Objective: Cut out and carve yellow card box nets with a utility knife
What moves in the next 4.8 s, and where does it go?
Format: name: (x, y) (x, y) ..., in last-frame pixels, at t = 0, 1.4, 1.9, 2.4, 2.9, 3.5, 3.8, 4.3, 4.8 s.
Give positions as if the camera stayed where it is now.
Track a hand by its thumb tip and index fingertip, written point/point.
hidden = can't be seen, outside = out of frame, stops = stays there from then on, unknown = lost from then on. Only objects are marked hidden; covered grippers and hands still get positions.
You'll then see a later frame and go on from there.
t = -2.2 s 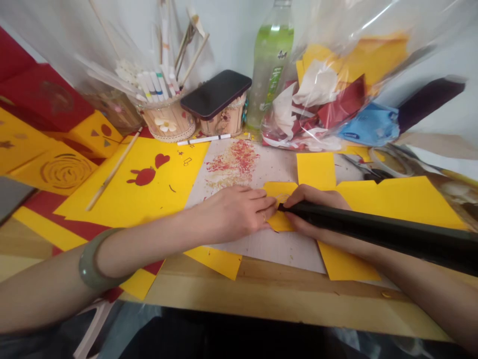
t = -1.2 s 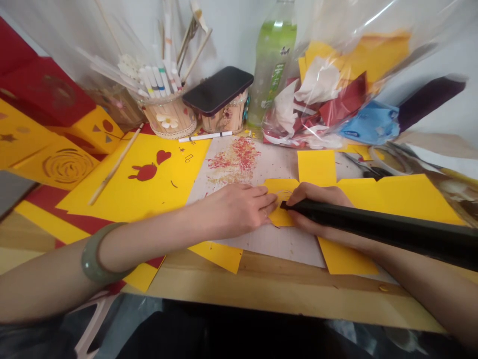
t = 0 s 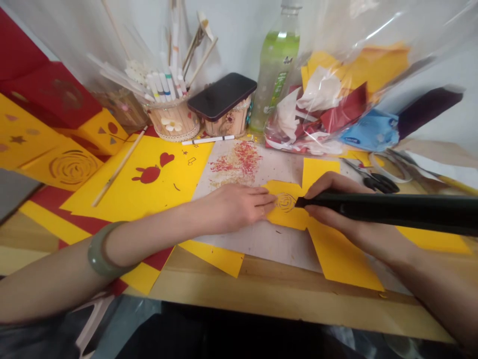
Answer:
black utility knife: (381, 208) (375, 217) (373, 240) (373, 232) (375, 231) (395, 220) (399, 209) (393, 197) (390, 198)
yellow card box net: (355, 234) (341, 258) (342, 262) (342, 260) stops
left hand: (265, 211)/(273, 206) (265, 209)/(266, 207) (268, 211)/(264, 209) (266, 211)/(263, 208) (267, 210)/(262, 208) (260, 207)/(265, 205) (268, 206)/(265, 204) (272, 200)/(265, 203) (275, 205)/(269, 205)
right hand: (303, 205)/(306, 203) (283, 207)/(285, 204) (281, 213)/(284, 210) (284, 215)/(286, 211) (285, 215)/(287, 212) (289, 212)/(288, 207) (292, 203)/(293, 200) (297, 196)/(299, 193) (295, 197)/(296, 194)

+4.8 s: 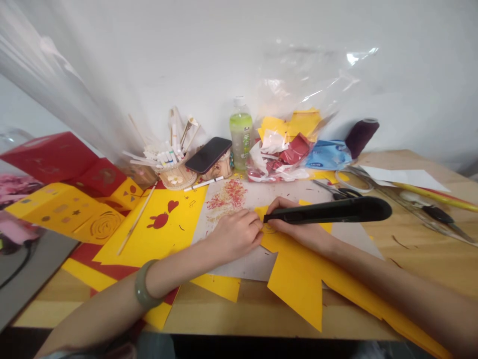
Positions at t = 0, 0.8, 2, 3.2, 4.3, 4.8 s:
black utility knife: (330, 211) (330, 201) (351, 201) (350, 191) (382, 184) (396, 227)
yellow card box net: (325, 269) (326, 267) (326, 267) (265, 282) (257, 283) (259, 281)
left hand: (260, 231)/(256, 231) (247, 209)/(250, 213) (267, 65)/(292, 52) (251, 247)/(261, 241) (252, 241)/(270, 241) (253, 244)/(270, 240)
right hand: (270, 221)/(270, 218) (274, 213)/(276, 209) (291, 209)/(291, 204) (292, 208)/(292, 208) (304, 193)/(307, 197) unknown

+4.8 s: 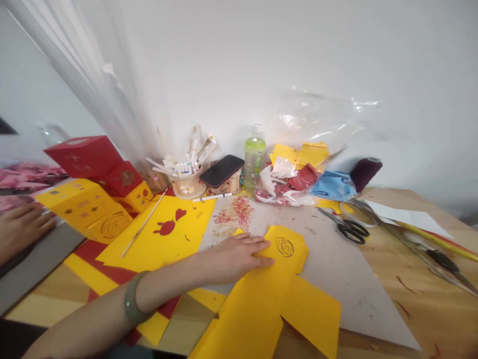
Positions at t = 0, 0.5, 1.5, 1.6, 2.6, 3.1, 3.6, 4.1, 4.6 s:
black utility knife: (400, 267) (418, 320) (335, 240) (336, 240) (332, 241) (332, 246) (333, 253) (327, 278) (328, 287)
yellow card box net: (258, 306) (262, 295) (261, 300) (261, 300) (262, 302) (263, 302) stops
left hand: (256, 264)/(273, 263) (265, 269)/(273, 267) stops

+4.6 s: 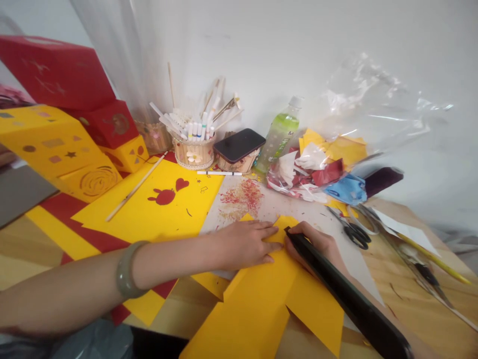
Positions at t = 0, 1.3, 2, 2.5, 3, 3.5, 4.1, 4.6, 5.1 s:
black utility knife: (344, 290) (375, 239) (333, 259) (336, 272) (340, 254) (335, 263) (338, 255) (336, 260) (340, 264)
yellow card box net: (260, 291) (276, 296) (277, 300) stops
left hand: (273, 260)/(280, 245) (270, 255)/(271, 238) (275, 257)/(271, 236) (274, 256)/(269, 238) stops
right hand: (288, 239)/(291, 240) (295, 222)/(299, 213) (275, 227)/(281, 226) (275, 233)/(280, 231) (280, 227)/(283, 222) (277, 230)/(280, 226) (276, 227)/(283, 225) (275, 227)/(282, 224) (276, 232)/(279, 228)

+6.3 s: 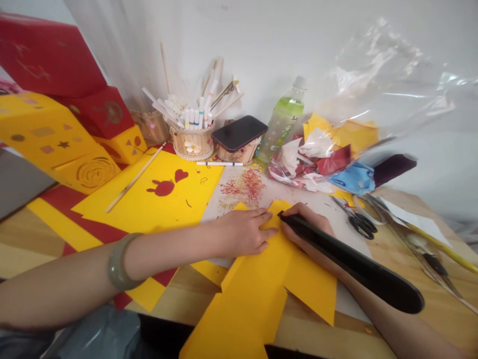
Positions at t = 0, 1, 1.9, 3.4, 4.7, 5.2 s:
black utility knife: (347, 259) (362, 260) (352, 246) (354, 266) (357, 261) (337, 232)
right hand: (282, 224)/(285, 220) (289, 232)/(289, 228) (285, 221)/(287, 217) (284, 227)/(285, 225) (284, 226)/(287, 226) (303, 204)/(309, 199)

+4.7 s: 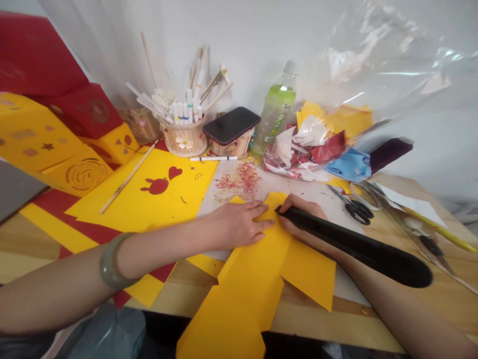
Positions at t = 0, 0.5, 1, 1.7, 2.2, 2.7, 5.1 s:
black utility knife: (353, 245) (333, 219) (362, 258) (404, 263) (409, 257) (410, 257) (373, 227)
yellow card box net: (252, 275) (253, 267) (267, 270) (287, 282) (280, 282) (276, 277) (274, 273)
left hand: (264, 232)/(272, 221) (264, 231)/(269, 223) (277, 213)/(278, 175) (303, 227)/(301, 204) (297, 226)/(293, 203) (300, 224)/(289, 191) (274, 179)/(277, 183)
right hand: (281, 217)/(283, 216) (299, 193)/(305, 188) (308, 194)/(311, 192) (320, 194)/(328, 195) (313, 200)/(316, 194) (310, 202)/(317, 191) (330, 179)/(336, 177)

